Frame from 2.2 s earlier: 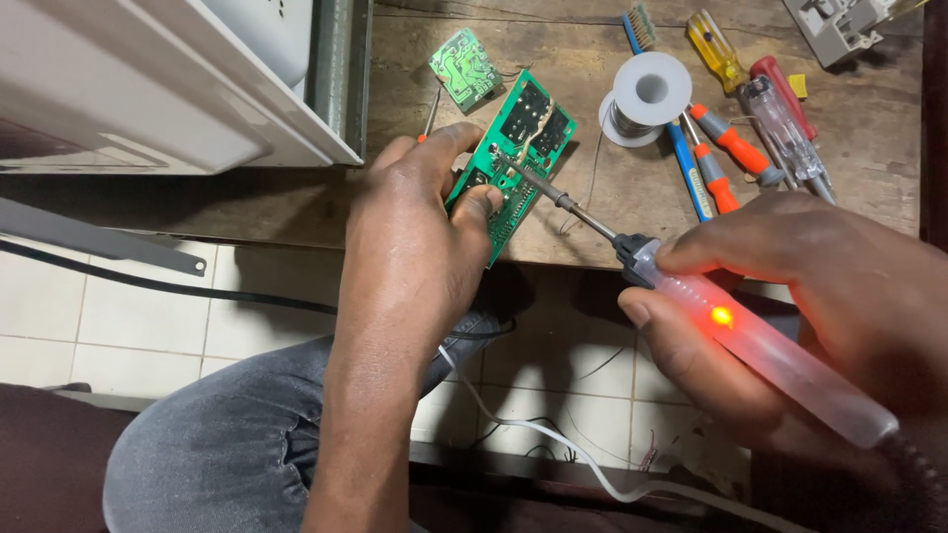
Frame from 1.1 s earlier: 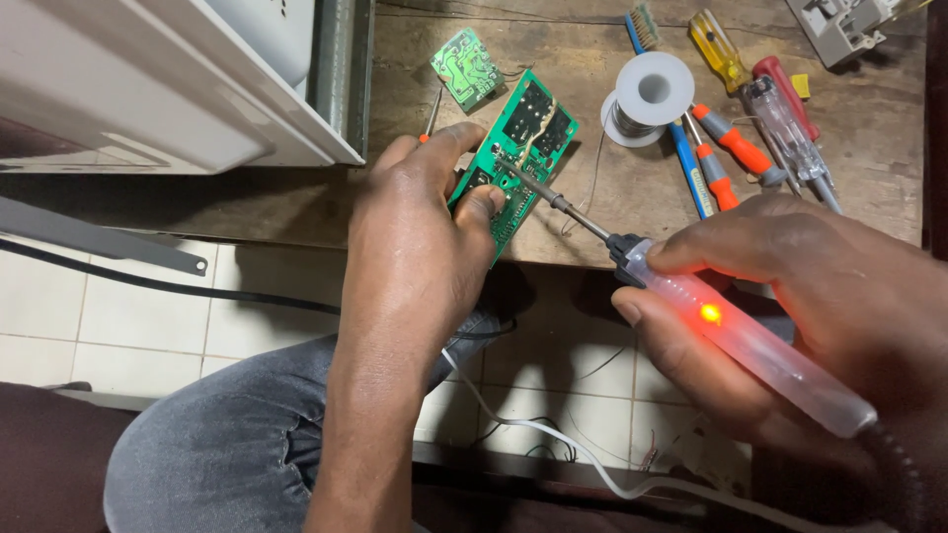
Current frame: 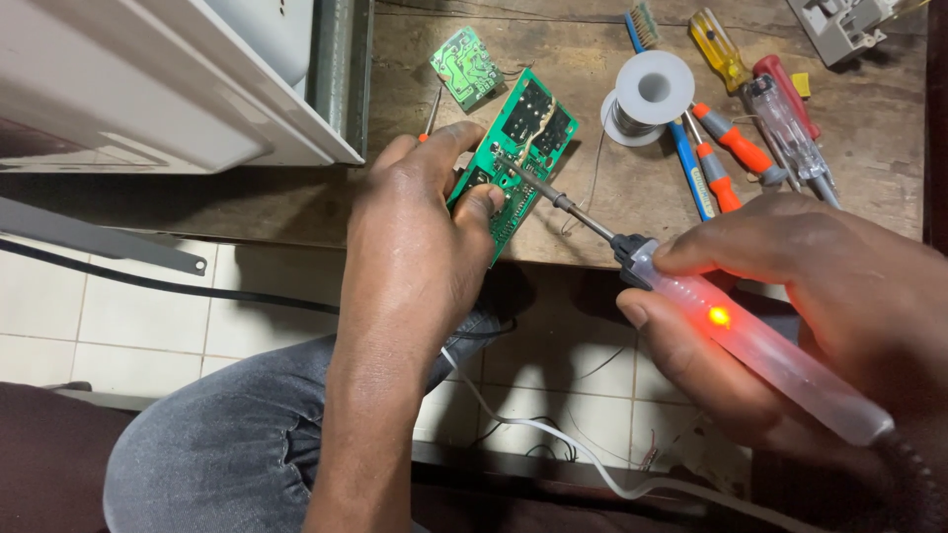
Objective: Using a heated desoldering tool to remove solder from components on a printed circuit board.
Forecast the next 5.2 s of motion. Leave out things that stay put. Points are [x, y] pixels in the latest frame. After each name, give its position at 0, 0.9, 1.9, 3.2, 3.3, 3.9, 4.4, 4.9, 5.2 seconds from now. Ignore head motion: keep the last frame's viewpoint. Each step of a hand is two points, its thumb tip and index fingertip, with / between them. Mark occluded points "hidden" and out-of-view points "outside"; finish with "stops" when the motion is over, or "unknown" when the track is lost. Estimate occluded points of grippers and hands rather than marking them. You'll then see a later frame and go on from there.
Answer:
long green circuit board: [514, 164] [517, 177] [520, 189] [522, 189] [523, 189] [525, 188] [523, 189] [524, 174] [522, 171]
soldering iron with translucent handle and red light: [718, 315] [714, 308] [727, 311] [758, 309] [759, 309] [772, 310] [768, 315] [767, 312] [757, 312]
left hand: [486, 197]/[479, 134] [489, 194]/[493, 141] [496, 195]/[515, 167] [496, 201]/[511, 162] [496, 202]/[511, 160] [500, 206]/[507, 161] [494, 203]/[514, 162] [489, 204]/[500, 148] [489, 201]/[493, 142]
right hand: [636, 313]/[655, 269] [640, 308]/[658, 257] [642, 304]/[661, 265] [661, 288]/[700, 250] [665, 288]/[705, 247] [675, 295]/[718, 246] [679, 301]/[714, 243] [673, 301]/[703, 251] [669, 297]/[699, 251]

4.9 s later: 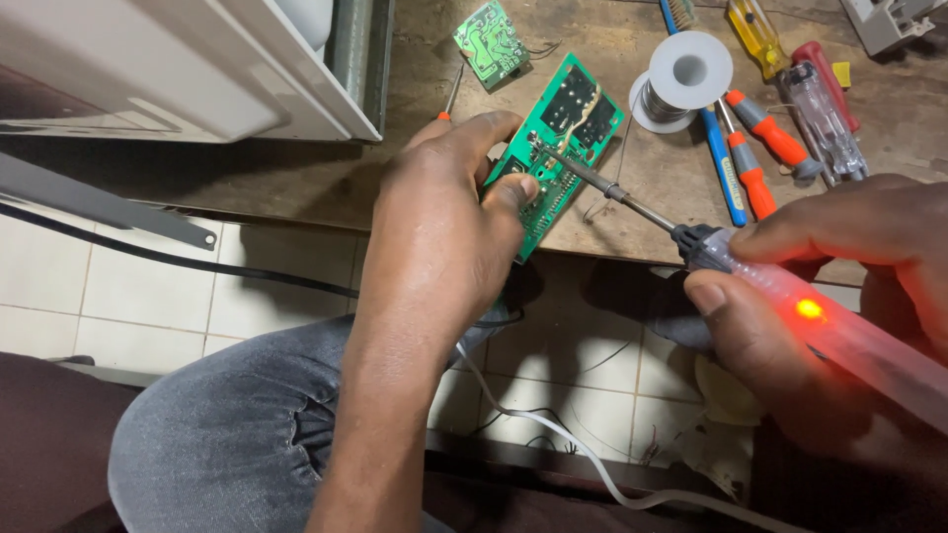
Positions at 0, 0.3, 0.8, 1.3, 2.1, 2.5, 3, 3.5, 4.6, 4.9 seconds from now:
soldering iron with translucent handle and red light: [809, 308] [800, 307] [794, 308] [784, 307] [789, 305] [782, 307] [812, 306] [811, 305] [938, 275] [920, 248]
left hand: [513, 186]/[527, 127] [513, 183]/[519, 120] [514, 184]/[517, 120] [512, 186]/[520, 124] [514, 185]/[516, 122] [514, 186]/[518, 125] [510, 186]/[521, 126] [516, 186]/[520, 125] [510, 183]/[507, 115] [508, 182]/[505, 115]
right hand: [707, 293]/[739, 242] [703, 289]/[738, 241] [697, 290]/[729, 250] [692, 294]/[725, 246] [695, 288]/[721, 245] [692, 298]/[729, 241] [710, 288]/[754, 236] [709, 297]/[743, 234] [803, 232]/[828, 256] [801, 193]/[823, 233]

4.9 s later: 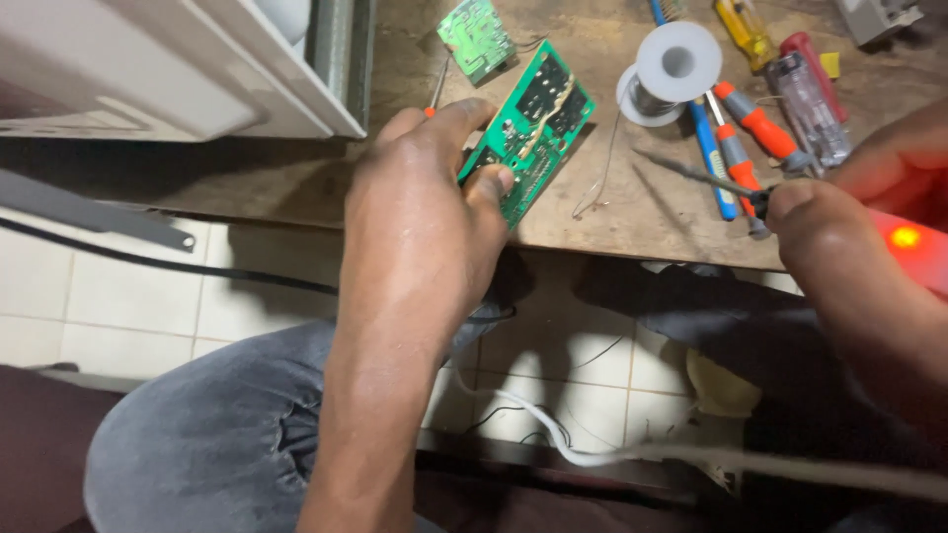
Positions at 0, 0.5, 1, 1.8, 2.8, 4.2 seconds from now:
soldering iron with translucent handle and red light: [904, 237] [922, 246] [778, 291] [754, 298] [755, 298] [753, 317]
right hand: [787, 183]/[809, 223] [806, 192]/[802, 216] [682, 280]/[713, 235] [657, 287]/[685, 246] [656, 289]/[681, 256] [662, 311]/[680, 265]

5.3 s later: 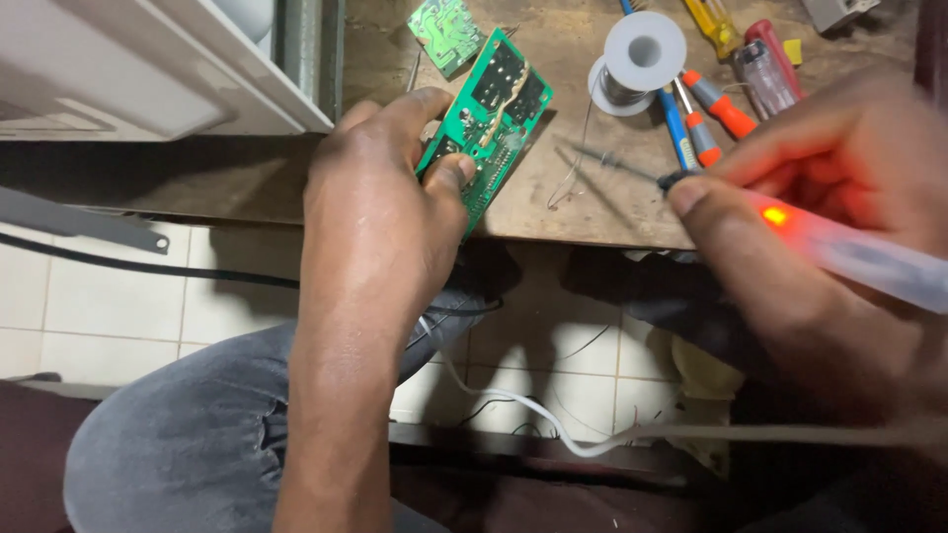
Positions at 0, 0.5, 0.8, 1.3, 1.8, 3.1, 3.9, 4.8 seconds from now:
soldering iron with translucent handle and red light: [775, 216] [757, 269] [735, 284] [706, 272] [700, 277] [711, 255] [706, 285] [677, 284]
right hand: [671, 186]/[714, 182] [655, 259]/[678, 219] [641, 281]/[666, 234] [621, 276]/[646, 227] [621, 283]/[647, 214] [634, 258]/[669, 284] [620, 285]/[637, 239] [596, 283]/[640, 272]

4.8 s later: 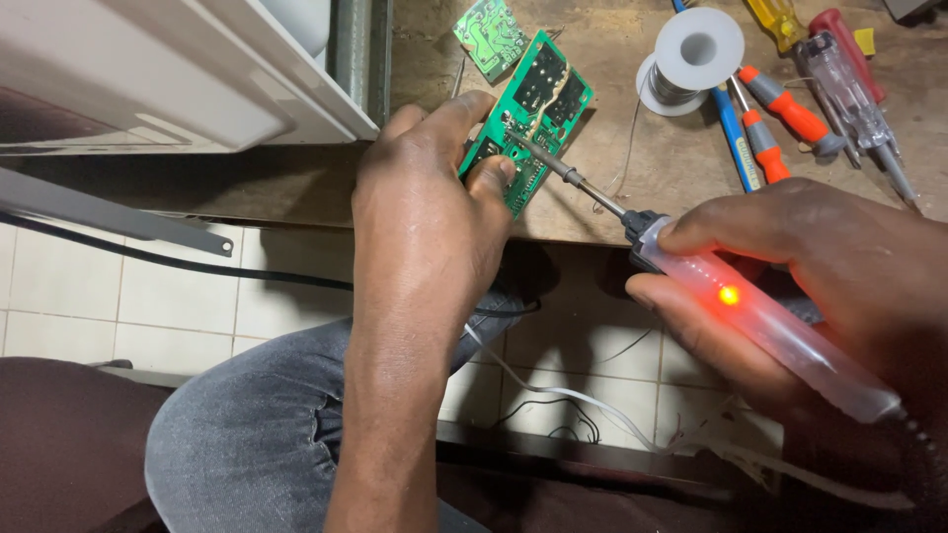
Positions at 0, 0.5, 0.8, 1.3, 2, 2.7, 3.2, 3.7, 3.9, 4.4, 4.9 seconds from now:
soldering iron with translucent handle and red light: [729, 295] [764, 287] [819, 262] [750, 267] [766, 306] [731, 296] [731, 296] [729, 297] [724, 297] [734, 299] [731, 300]
right hand: [641, 292]/[689, 281] [658, 271]/[691, 220] [723, 232]/[739, 185] [677, 263]/[703, 231] [677, 296]/[707, 227] [641, 304]/[665, 271] [643, 304]/[662, 257] [637, 298]/[682, 281] [636, 297]/[668, 229] [651, 309]/[667, 252] [645, 306]/[665, 256]

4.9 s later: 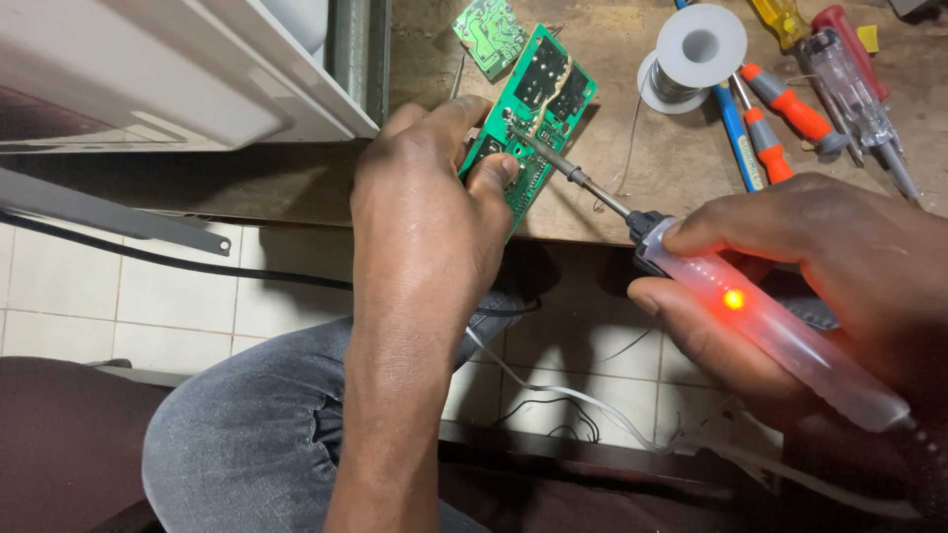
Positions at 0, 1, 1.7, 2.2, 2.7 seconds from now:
right hand: [646, 305]/[666, 255] [647, 309]/[669, 246] [652, 311]/[680, 228] [659, 317]/[679, 250] [660, 307]/[685, 236]

